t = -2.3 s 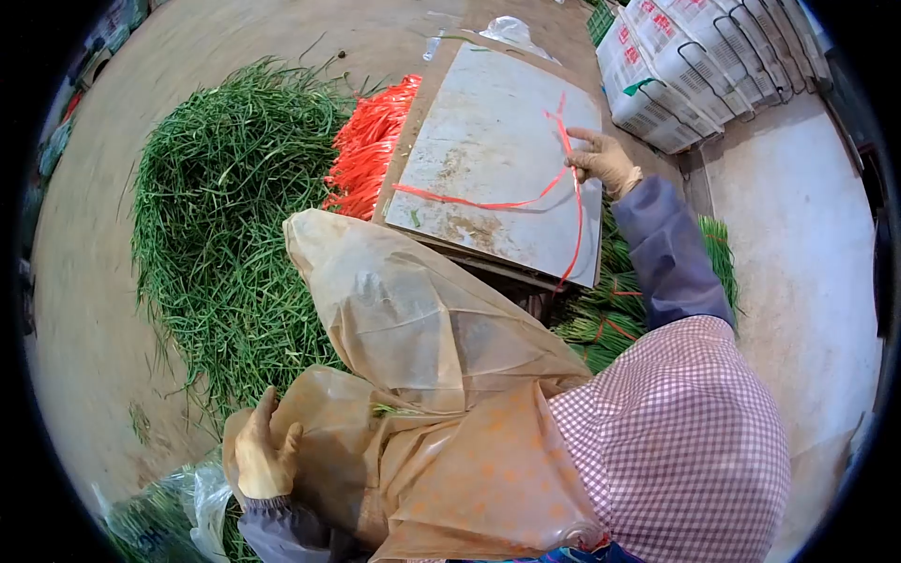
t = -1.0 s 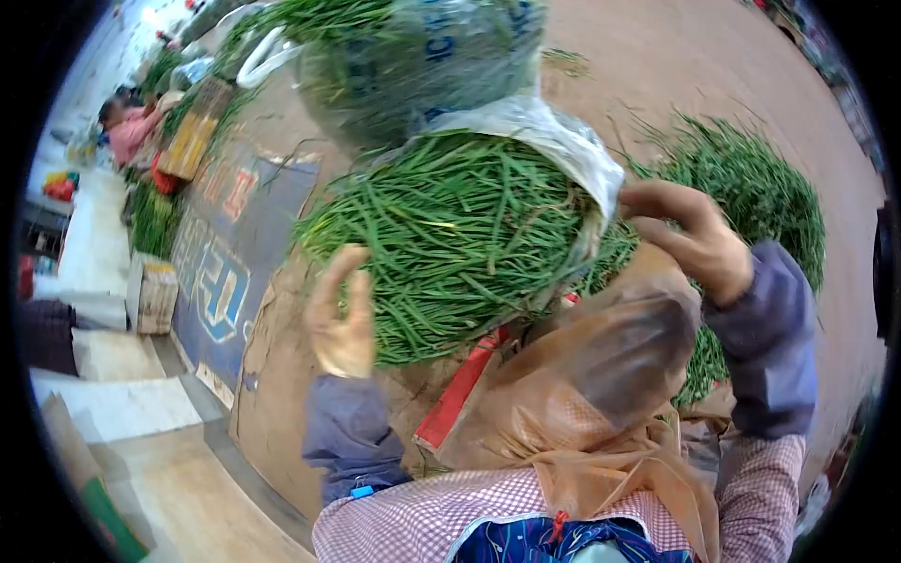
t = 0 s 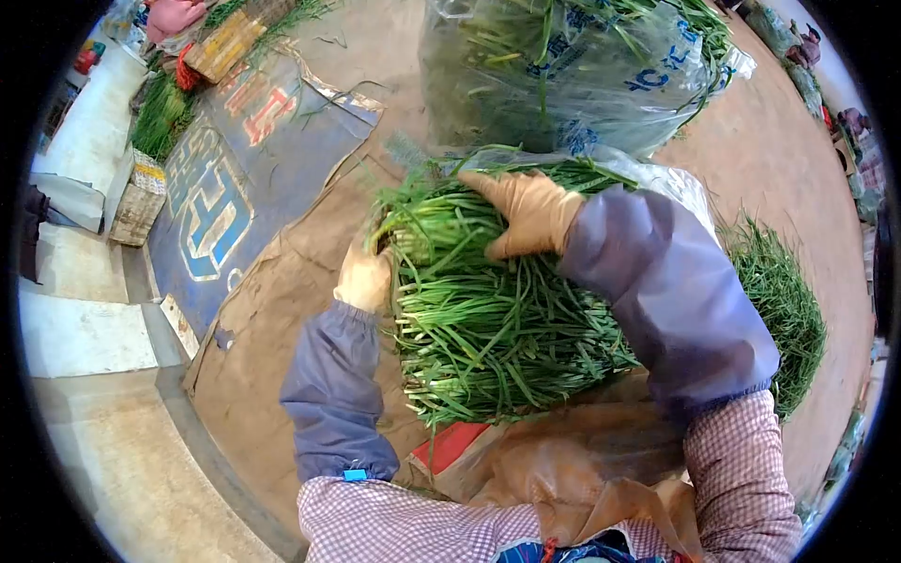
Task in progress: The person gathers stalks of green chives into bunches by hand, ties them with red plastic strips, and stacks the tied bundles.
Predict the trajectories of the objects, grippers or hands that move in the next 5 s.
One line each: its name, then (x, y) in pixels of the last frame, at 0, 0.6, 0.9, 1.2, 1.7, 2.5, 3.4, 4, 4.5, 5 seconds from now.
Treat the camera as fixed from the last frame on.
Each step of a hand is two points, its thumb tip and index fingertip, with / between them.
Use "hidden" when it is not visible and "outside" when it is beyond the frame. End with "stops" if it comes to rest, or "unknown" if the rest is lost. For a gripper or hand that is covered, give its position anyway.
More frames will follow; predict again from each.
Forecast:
bunch of green chives: (472, 218) (485, 201) (493, 203) (515, 173) (560, 166) (615, 197) (829, 348) (735, 479) (713, 477) (726, 484)
left hand: (389, 250)/(390, 225) (406, 198)/(402, 169) (409, 204)/(406, 171) (360, 211)/(340, 177) (576, 244)/(507, 135) (600, 181)/(617, 159) (510, 223)/(499, 175) (787, 516)/(808, 449) (775, 508)/(819, 434) (753, 502)/(734, 473)
right hand: (493, 258)/(468, 174) (502, 233)/(485, 172) (495, 246)/(489, 182) (532, 212)/(510, 166) (581, 221)/(555, 168) (591, 244)/(590, 146) unknown

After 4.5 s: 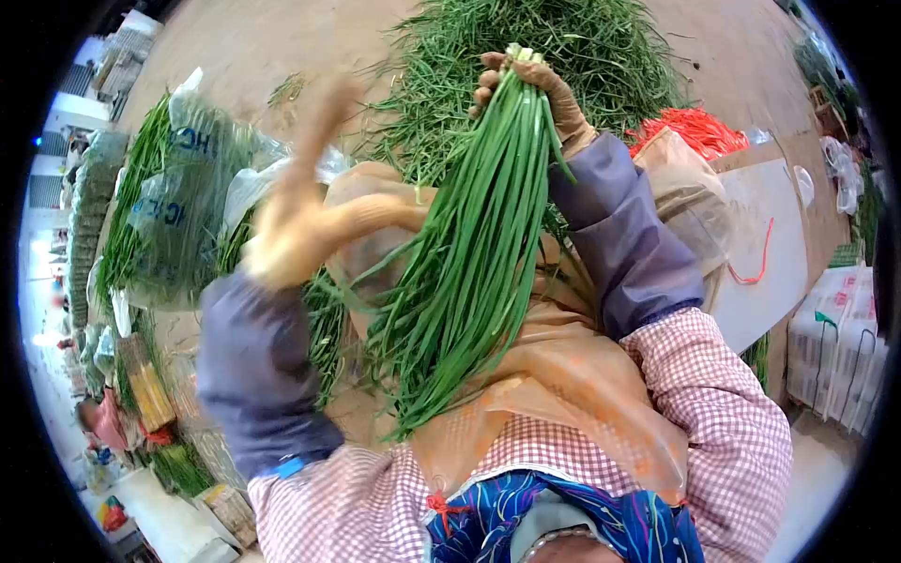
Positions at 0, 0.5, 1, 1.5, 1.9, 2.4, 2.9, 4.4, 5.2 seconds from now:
bunch of green chives: (479, 232) (481, 220) (436, 250) (433, 187) (382, 139) (351, 150) (345, 124) (330, 219) (354, 254)
clump of loose chive scraps: hidden hidden (524, 232) (524, 232) (524, 232) (516, 80) (482, 31) hidden hidden
left hand: (396, 218)/(343, 90) (437, 229)/(473, 204) (463, 201)/(466, 218) (454, 192)/(446, 189) (421, 178)/(410, 171) (408, 187)/(396, 174) (399, 137)/(383, 145) (329, 324)/(322, 294) (353, 353)/(334, 314)
right hand: (529, 66)/(486, 58) (535, 111)/(495, 122) (456, 183)/(436, 200) (425, 150)/(429, 151) (436, 236)/(434, 242) (523, 94)/(524, 93) (435, 23)/(435, 21) (406, 64)/(374, 69) (458, 105)/(461, 102)

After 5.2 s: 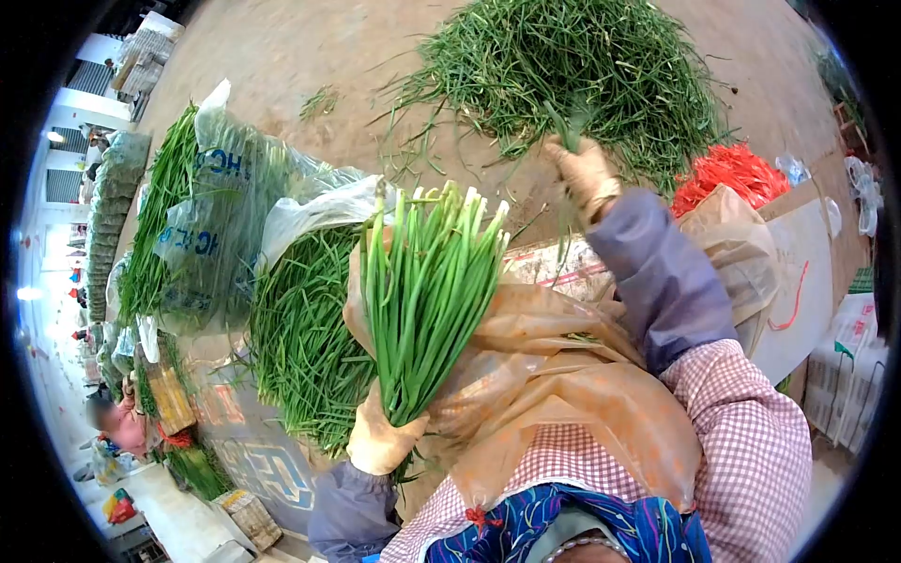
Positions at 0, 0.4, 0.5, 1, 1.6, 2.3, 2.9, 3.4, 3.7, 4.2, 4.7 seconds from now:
bunch of green chives: (422, 312) (436, 308) (436, 311) (440, 321) (449, 320) (448, 320) (476, 323) (480, 335) stops
left hand: (424, 414)/(402, 374) (427, 414)/(401, 377) (427, 415)/(400, 378) (426, 416)/(403, 379) (428, 415)/(405, 373) (428, 418)/(407, 375) (433, 415)/(412, 377) (434, 420)/(414, 378) (435, 418)/(416, 375) (445, 417)/(420, 377) (442, 415)/(422, 378)
right hand: (531, 153)/(532, 147) (472, 202)/(478, 198) (524, 119)/(526, 120) (454, 218)/(451, 206) (484, 217)/(480, 210) (456, 250)/(448, 240) (567, 140)/(556, 129) (571, 152)/(568, 154) (574, 213)/(569, 168) (540, 270)/(536, 256) (535, 244)/(531, 223)

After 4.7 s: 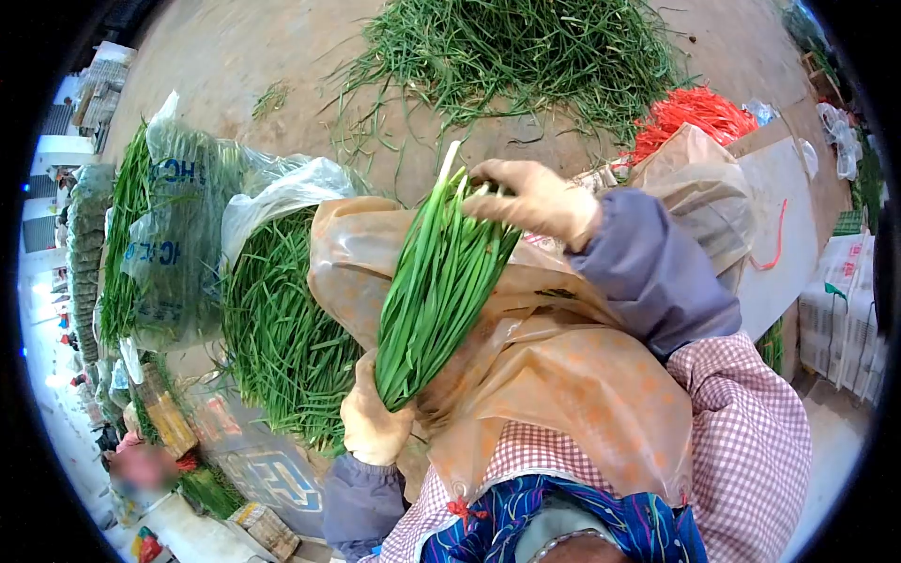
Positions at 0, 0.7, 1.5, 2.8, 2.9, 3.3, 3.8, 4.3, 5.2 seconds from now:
bunch of green chives: (436, 296) (432, 297) (325, 249) (419, 290) (422, 280) (421, 289) (421, 299) (425, 284) (429, 285)
single chive stalk: hidden (571, 83) (741, 53) hidden hidden hidden hidden hidden hidden
left hand: (407, 390)/(379, 352) (413, 390)/(379, 352) (376, 365)/(369, 341) (375, 391)/(333, 331) (383, 390)/(337, 335) (385, 397)/(339, 335) (386, 395)/(333, 335) (400, 395)/(350, 331) (398, 401)/(345, 339)
right hand: (477, 195)/(473, 176) (606, 66)/(605, 71) (804, 84)/(802, 72) (497, 124)/(473, 147) (551, 102)/(520, 113) (487, 234)/(488, 146) (505, 174)/(486, 172) (519, 344)/(493, 320) (563, 254)/(554, 263)

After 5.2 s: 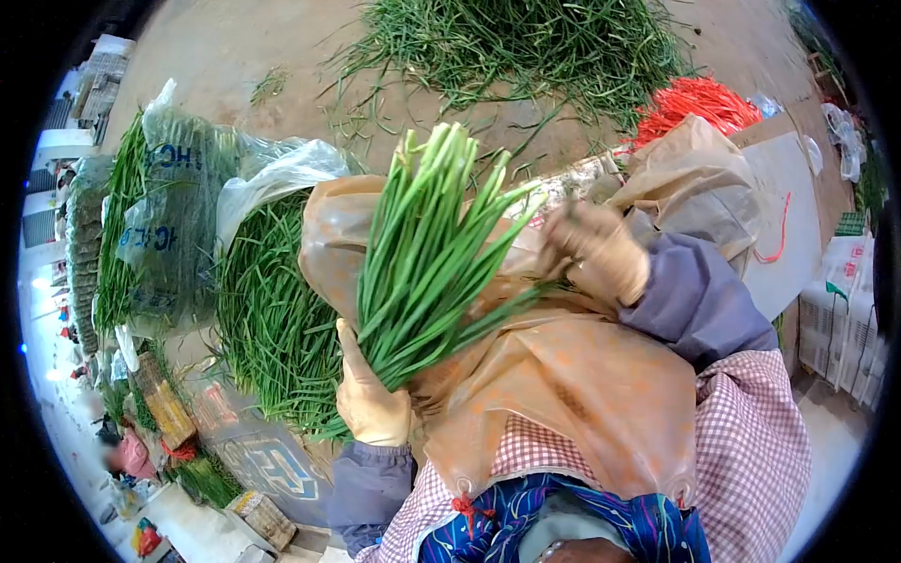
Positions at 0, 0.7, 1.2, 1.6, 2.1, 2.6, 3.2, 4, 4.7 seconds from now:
bunch of green chives: (422, 267) (440, 282) (449, 286) (447, 276) (438, 282) (433, 279) (432, 275) (431, 277) (419, 273)
left hand: (389, 386)/(335, 322) (385, 377)/(346, 321) (385, 380)/(352, 317) (388, 372)/(348, 316) (393, 386)/(344, 320) (398, 376)/(347, 318) (400, 380)/(346, 322) (402, 375)/(351, 325) (414, 365)/(355, 324)
right hand: (560, 235)/(551, 245) (477, 145)/(477, 134) (463, 170)/(462, 158) (538, 46)/(536, 36) (527, 160)/(510, 148) (509, 223)/(486, 205) (586, 97)/(575, 86) (597, 123)/(578, 132) (475, 224)/(477, 206)

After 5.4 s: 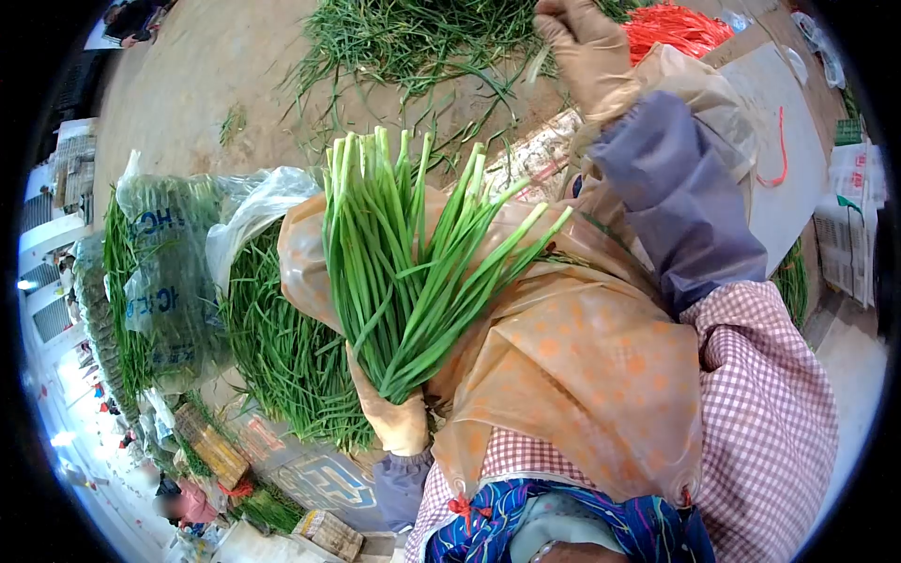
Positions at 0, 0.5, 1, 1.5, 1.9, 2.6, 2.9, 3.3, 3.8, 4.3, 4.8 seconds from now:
bunch of green chives: (401, 274) (399, 283) (408, 284) (433, 282) (436, 291) (432, 291) (432, 283) (419, 278) (418, 290) (419, 314) (417, 299)
left hand: (409, 373)/(352, 348) (408, 372)/(350, 351) (424, 371)/(344, 357) (407, 380)/(358, 352) (411, 392)/(363, 348) (414, 384)/(355, 352) (412, 387)/(361, 352) (414, 383)/(359, 354) (429, 391)/(367, 367) (370, 414)/(301, 353) (391, 232)/(380, 196)
right hand: (516, 37)/(514, 17) (376, 217)/(376, 202) (501, 231)/(479, 198) (497, 145)/(485, 147) (437, 226)/(399, 190) (400, 181)/(393, 172) outside (573, 182)/(565, 145) (537, 208)/(489, 198) (439, 183)/(411, 198) (418, 193)/(386, 183)

